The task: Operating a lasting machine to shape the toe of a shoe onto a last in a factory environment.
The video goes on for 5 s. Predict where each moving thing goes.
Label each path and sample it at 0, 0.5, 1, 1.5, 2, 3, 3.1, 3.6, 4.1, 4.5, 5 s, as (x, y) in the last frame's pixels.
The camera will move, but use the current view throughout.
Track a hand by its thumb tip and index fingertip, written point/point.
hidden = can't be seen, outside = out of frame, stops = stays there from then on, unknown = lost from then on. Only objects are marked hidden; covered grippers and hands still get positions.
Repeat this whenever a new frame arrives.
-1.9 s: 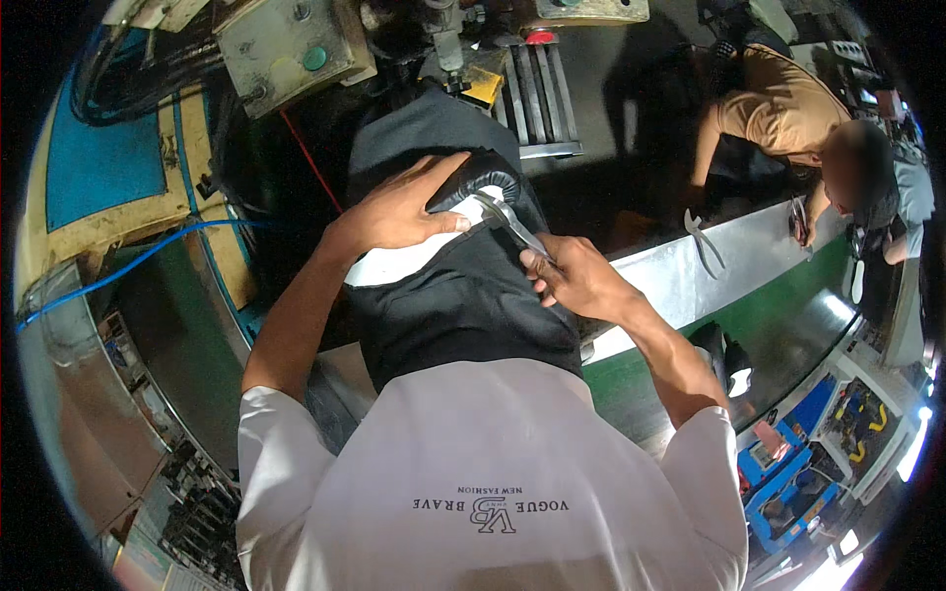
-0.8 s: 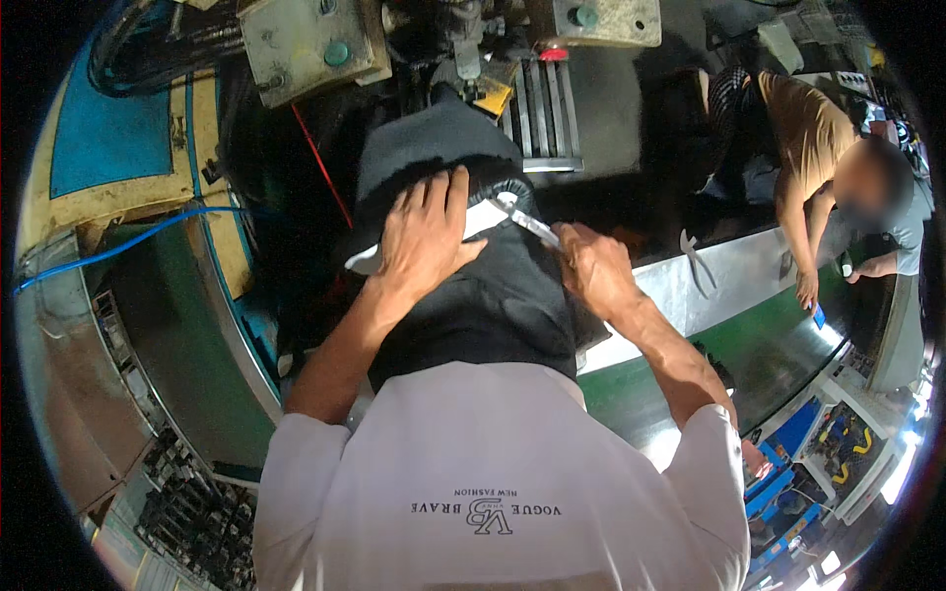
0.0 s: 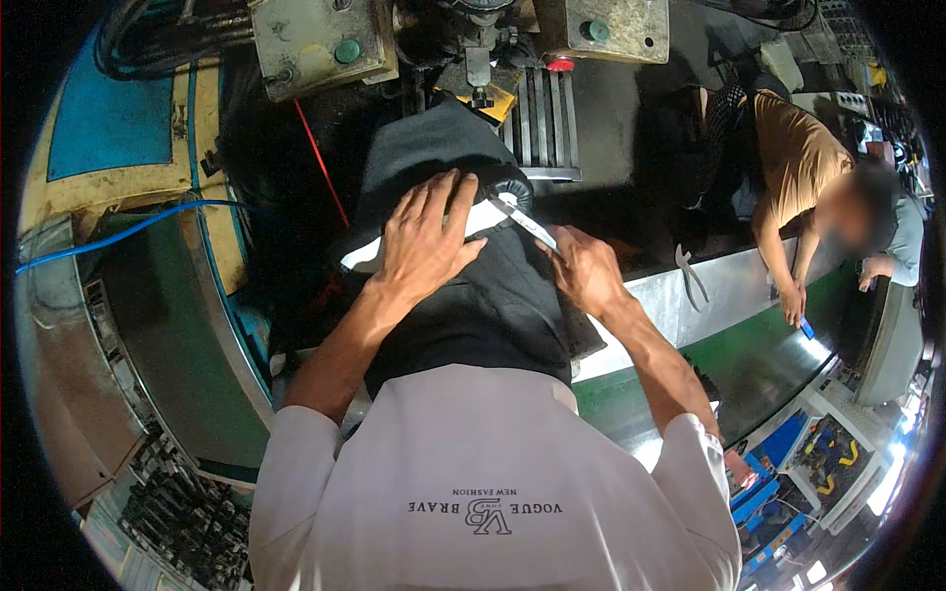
black leather shoe on a last with white insole: (438, 225) (437, 224) (435, 222) (434, 221) (433, 232) (448, 220) (415, 211) (220, 308) hidden hidden hidden
metal lasting pliers: (529, 225) (545, 234) (528, 212) (506, 205) (535, 223) (585, 234) (571, 233) (514, 226) (635, 274) (635, 295) (635, 295)
black leather shoe on a last with white insole: hidden hidden hidden hidden hidden hidden hidden hidden (389, 445) (389, 445) (404, 461)
left hand: (476, 242)/(471, 181) (480, 245)/(491, 200) (481, 240)/(480, 198) (477, 240)/(471, 198) (433, 239)/(416, 184) (439, 307)/(412, 232) (408, 307)/(368, 240) (209, 313)/(191, 312) (251, 398)/(239, 386) (378, 465)/(378, 458) (386, 462)/(380, 463)
right hand: (542, 249)/(551, 243) (557, 256)/(569, 251) (536, 235)/(556, 237) (524, 221)/(541, 220) (545, 240)/(560, 233) (570, 262)/(576, 255) (559, 258)/(563, 248) (532, 238)/(531, 223) (626, 271)/(639, 266) (654, 272)/(669, 271) (619, 189)/(617, 175)

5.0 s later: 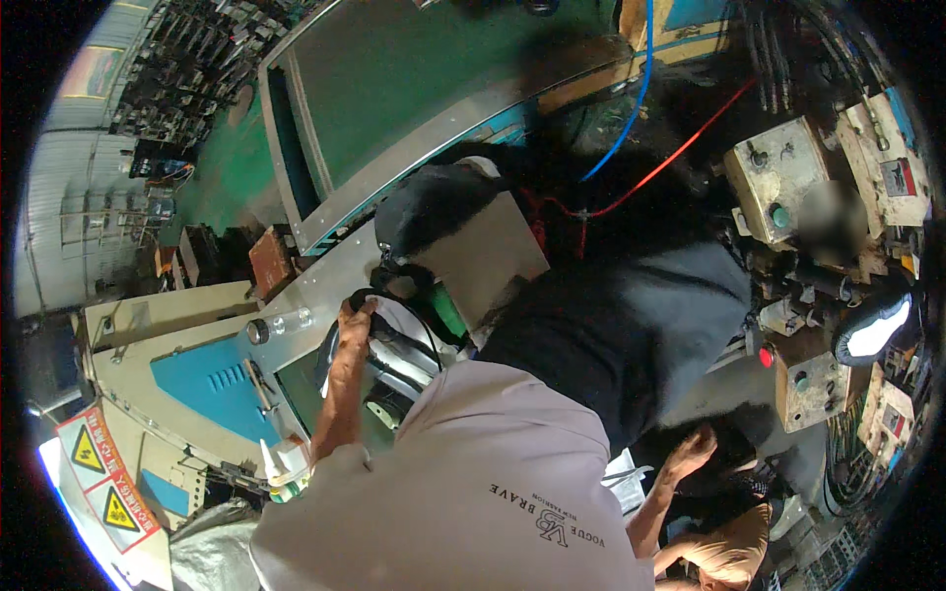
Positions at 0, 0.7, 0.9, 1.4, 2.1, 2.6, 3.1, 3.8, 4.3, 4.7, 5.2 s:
black leather shoe on a last with white insole: (402, 328) (321, 127) (708, 173) (727, 370) (701, 371) (692, 371) (692, 369) (692, 372) (692, 302) (731, 350) (848, 398)
left hand: (375, 299)/(365, 291) (242, 150)/(200, 128) (554, 174)/(511, 103) (752, 331)/(769, 296) (746, 327)/(757, 325) (737, 319)/(749, 319) (729, 323)/(739, 309) (728, 344)/(740, 326) (706, 243)/(703, 223) (764, 257)/(765, 239) (878, 308)/(887, 280)
right hand: (698, 433)/(705, 428) (613, 299)/(606, 277) (674, 196)/(657, 162) (690, 365)/(734, 359) (726, 339)/(747, 337) (733, 348)/(745, 340) (732, 345)/(742, 338) (726, 366)/(735, 351) (624, 360)/(659, 322) (652, 379)/(699, 355) (792, 414)/(838, 400)

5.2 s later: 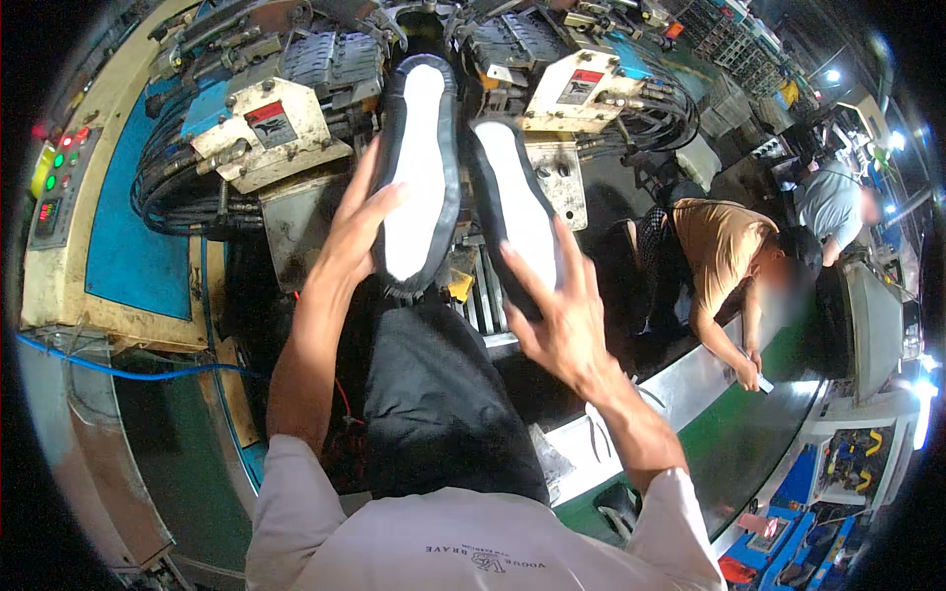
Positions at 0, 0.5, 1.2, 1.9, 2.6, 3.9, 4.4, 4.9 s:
black leather shoe on a last with white insole: (516, 214) (434, 144) (419, 85) (447, 62) stops
black leather shoe on a last with white insole: (417, 174) (336, 362) (361, 310) (347, 383) hidden (156, 370) stops
black leather shoe on a last with white insole: hidden hidden hidden hidden hidden outside outside (270, 458)
left hand: (401, 184)/(390, 140) (320, 406)/(312, 332) (382, 387)/(327, 329) (360, 417)/(305, 382) (274, 480)/(260, 462) outside outside (309, 548)/(285, 543)
right hand: (516, 312)/(505, 252) (428, 229)/(413, 172) (410, 112)/(401, 75) (442, 143)/(432, 100) (439, 344)/(428, 337) (407, 361)/(399, 364) (385, 367)/(379, 374) (281, 475)/(275, 428)

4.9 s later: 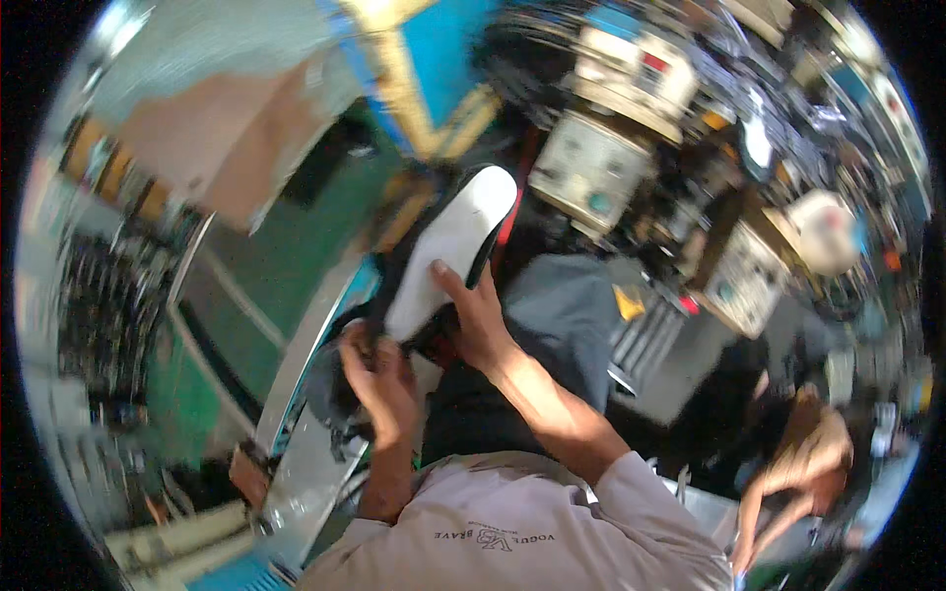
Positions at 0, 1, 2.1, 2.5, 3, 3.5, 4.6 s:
metal lasting pliers: hidden (648, 471) (669, 377) (679, 364) (655, 371) (631, 341) (658, 386)
black leather shoe on a last with white insole: (446, 254) (579, 365) (598, 379) (604, 384) (595, 379) (579, 372) (592, 382)
left hand: (387, 343)/(364, 323) (603, 319)/(618, 299) (632, 323)/(635, 309) (638, 335)/(639, 312) (629, 325)/(635, 309) (613, 312)/(622, 301) (628, 323)/(641, 313)
right hand: (449, 270)/(461, 246) (634, 467)/(661, 465) (654, 395)/(641, 395) (654, 382)/(645, 399) (633, 387)/(623, 389) (604, 364)/(610, 371) (633, 394)/(619, 399)

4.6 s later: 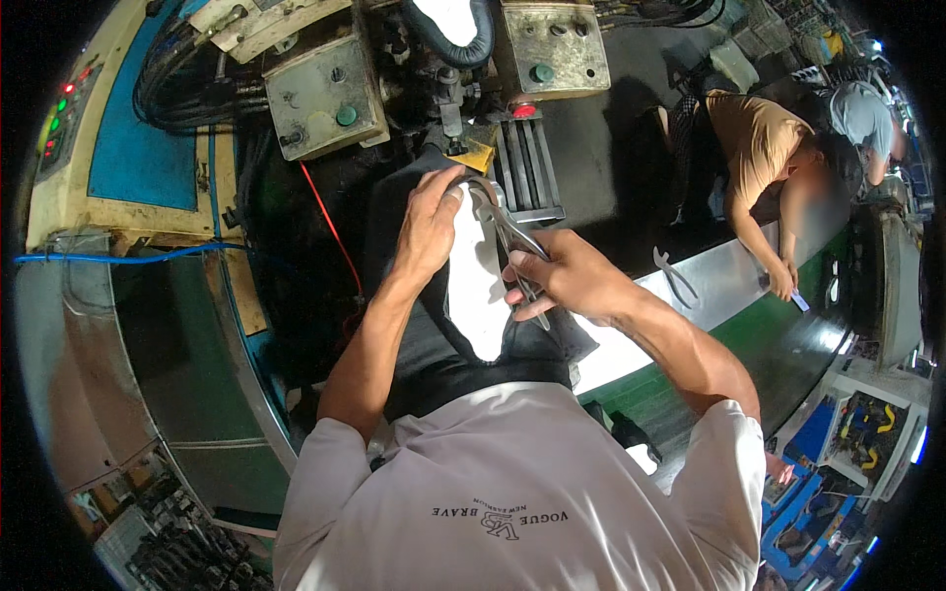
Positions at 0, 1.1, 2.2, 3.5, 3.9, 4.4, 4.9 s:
metal lasting pliers: (511, 241) (601, 284) hidden (595, 303) stops
black leather shoe on a last with white insole: (475, 273) (458, 274) (475, 269) (470, 265) (473, 260) (481, 240) (482, 240)
left hand: (453, 193)/(460, 171) (453, 205)/(449, 185) (446, 200)/(453, 174) (432, 207)/(446, 186) (466, 261)/(444, 231) (446, 218)/(428, 192) (444, 180)/(446, 178)
right hand: (511, 258)/(506, 271) (596, 306)/(602, 310) (461, 230)/(475, 179) (478, 227)/(477, 189) (477, 266)/(502, 220) (508, 330)/(481, 285) (512, 329)/(487, 293)

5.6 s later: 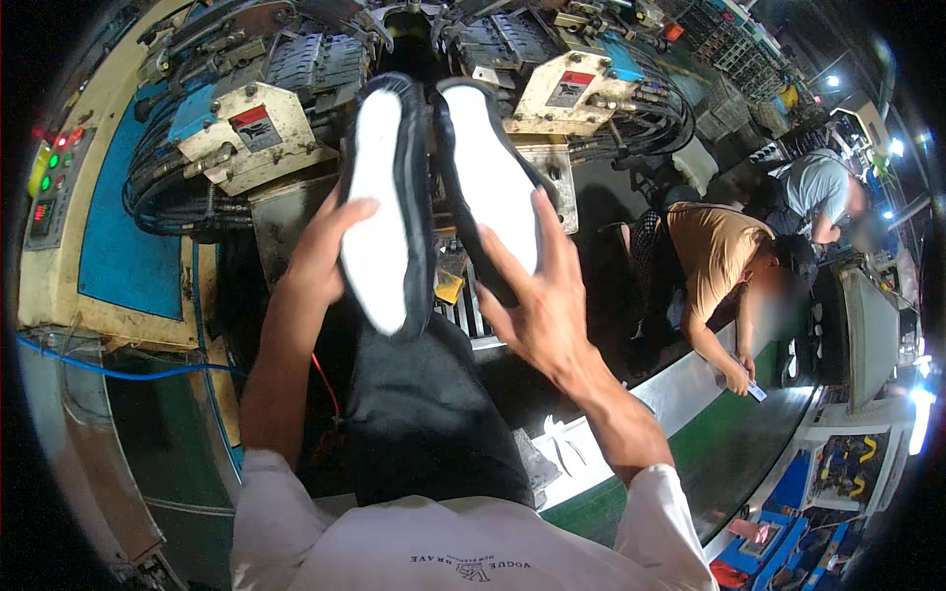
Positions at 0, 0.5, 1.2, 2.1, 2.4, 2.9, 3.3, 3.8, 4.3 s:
black leather shoe on a last with white insole: (384, 207) (335, 419) (372, 387) (378, 368) (376, 413) (175, 449) (160, 468) stops
black leather shoe on a last with white insole: (492, 185) (408, 152) (407, 84) (409, 102) stops
black leather shoe on a last with white insole: hidden hidden hidden hidden hidden hidden outside (419, 574) (464, 570)
left hand: (367, 198)/(383, 188) (291, 406)/(342, 395) (342, 368)/(377, 369) (364, 355)/(361, 330) (371, 433)/(361, 388) (211, 437)/(183, 428) (256, 549)/(243, 536) (443, 584)/(402, 577) (491, 576)/(453, 576)
right hand: (491, 296)/(484, 235) (410, 238)/(400, 181) (394, 147)/(390, 96) (396, 251)/(405, 210) (384, 326)/(376, 318) (422, 381)/(417, 375) (417, 371)/(410, 363) (406, 366)/(399, 359) (394, 368)/(390, 361)

